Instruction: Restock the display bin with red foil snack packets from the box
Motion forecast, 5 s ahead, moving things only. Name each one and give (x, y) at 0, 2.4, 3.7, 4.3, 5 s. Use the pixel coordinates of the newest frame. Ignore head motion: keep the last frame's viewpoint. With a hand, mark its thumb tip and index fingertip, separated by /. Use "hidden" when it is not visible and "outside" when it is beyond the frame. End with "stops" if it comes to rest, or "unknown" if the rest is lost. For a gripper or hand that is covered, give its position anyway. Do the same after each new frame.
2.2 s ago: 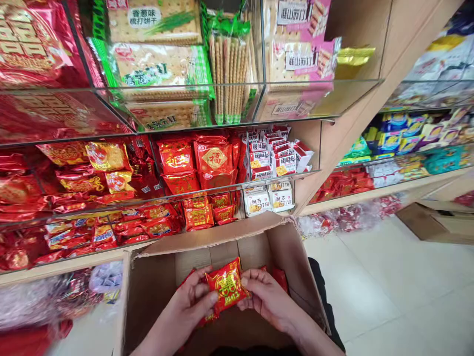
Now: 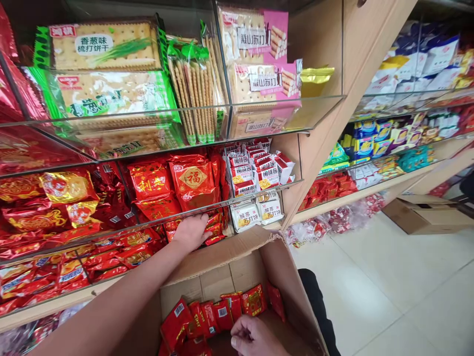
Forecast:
red foil snack packet: hidden (205, 334) (217, 230) hidden hidden
left hand: (212, 233)/(207, 222) (206, 350)/(209, 335) (188, 230)/(192, 226) (203, 193)/(205, 191) (198, 192)/(204, 190)
right hand: (235, 341)/(232, 340) (235, 349)/(232, 333) (259, 329)/(255, 328) (248, 317)/(245, 326) (244, 317)/(243, 326)

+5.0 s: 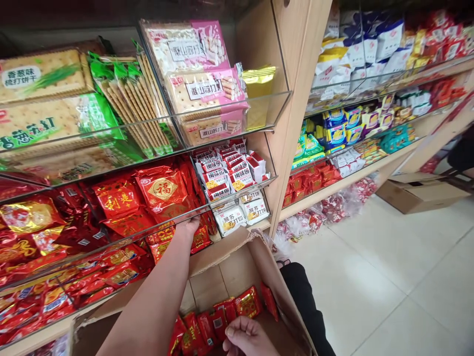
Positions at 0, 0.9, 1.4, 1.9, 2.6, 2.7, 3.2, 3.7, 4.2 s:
red foil snack packet: hidden hidden hidden hidden outside outside (231, 329) (233, 298) (210, 324)
right hand: (226, 326)/(229, 335) (226, 325)/(230, 334) (227, 326)/(230, 334) (227, 324)/(229, 333) (238, 343)/(226, 340) outside/(226, 351) (241, 308)/(240, 310) (247, 293)/(244, 287) (225, 322)/(225, 301)

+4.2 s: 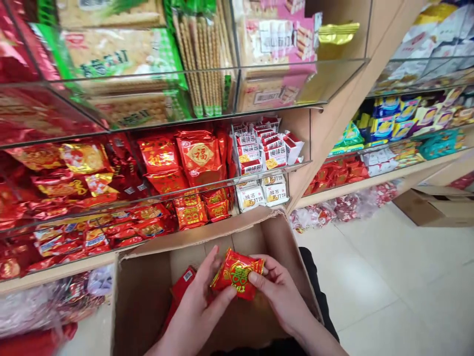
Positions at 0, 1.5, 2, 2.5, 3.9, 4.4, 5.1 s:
right hand: (254, 274)/(250, 259) (223, 210)/(217, 204) (213, 202)/(215, 198) (210, 197)/(208, 193) (205, 214)/(201, 201) (224, 282)/(214, 277) (232, 279)/(232, 275)

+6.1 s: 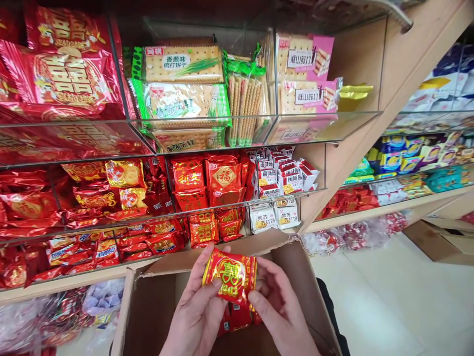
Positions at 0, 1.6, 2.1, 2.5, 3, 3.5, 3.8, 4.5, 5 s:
left hand: (215, 279)/(206, 247) (174, 254)/(178, 251) (174, 253)/(178, 251) (174, 253)/(178, 251) (175, 254)/(177, 251) (174, 252)/(177, 251) (174, 253)/(177, 256) (173, 255)/(177, 253) (173, 252)/(177, 252)

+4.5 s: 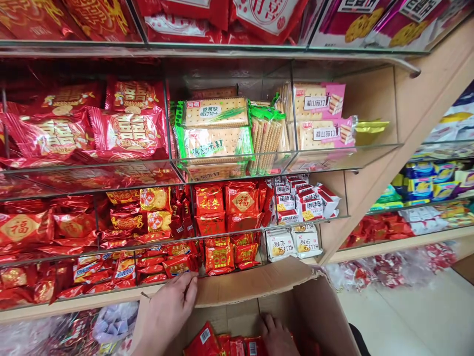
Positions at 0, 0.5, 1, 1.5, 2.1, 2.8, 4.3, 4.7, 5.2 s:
red foil snack packet: hidden hidden (262, 329) (261, 332) (263, 331) (261, 294) (247, 245) stops
left hand: (193, 281)/(196, 278) (194, 278)/(196, 277) (252, 337)/(247, 297) (253, 335)/(252, 311) (251, 329)/(244, 323) (253, 294)/(241, 275) (240, 249)/(238, 245) (244, 253)/(241, 244) (244, 245)/(242, 236)
right hand: (274, 336)/(259, 325) (280, 346)/(271, 347) (280, 306)/(288, 316) (272, 348)/(267, 330) (274, 342)/(273, 322) (274, 309)/(279, 298) (258, 250)/(253, 252) (254, 244)/(249, 240) (250, 240)/(245, 235)

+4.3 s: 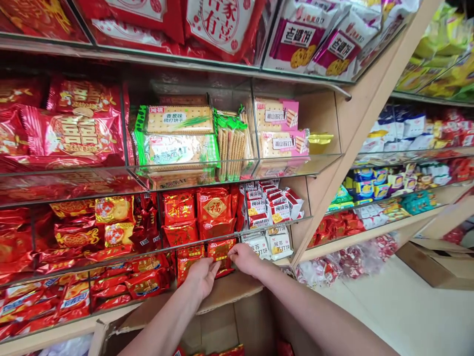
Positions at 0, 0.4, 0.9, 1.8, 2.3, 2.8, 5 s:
left hand: (214, 259)/(213, 255) (219, 263)/(215, 254) (219, 255)/(216, 245) (227, 245)/(227, 236) (236, 239)/(237, 238) (233, 255)/(232, 238) (235, 242)/(240, 233)
right hand: (233, 258)/(228, 261) (229, 253)/(225, 249) (226, 249)/(221, 244) (231, 252)/(229, 246) (260, 282)/(254, 278) (264, 285)/(264, 286) (260, 278)/(262, 282)

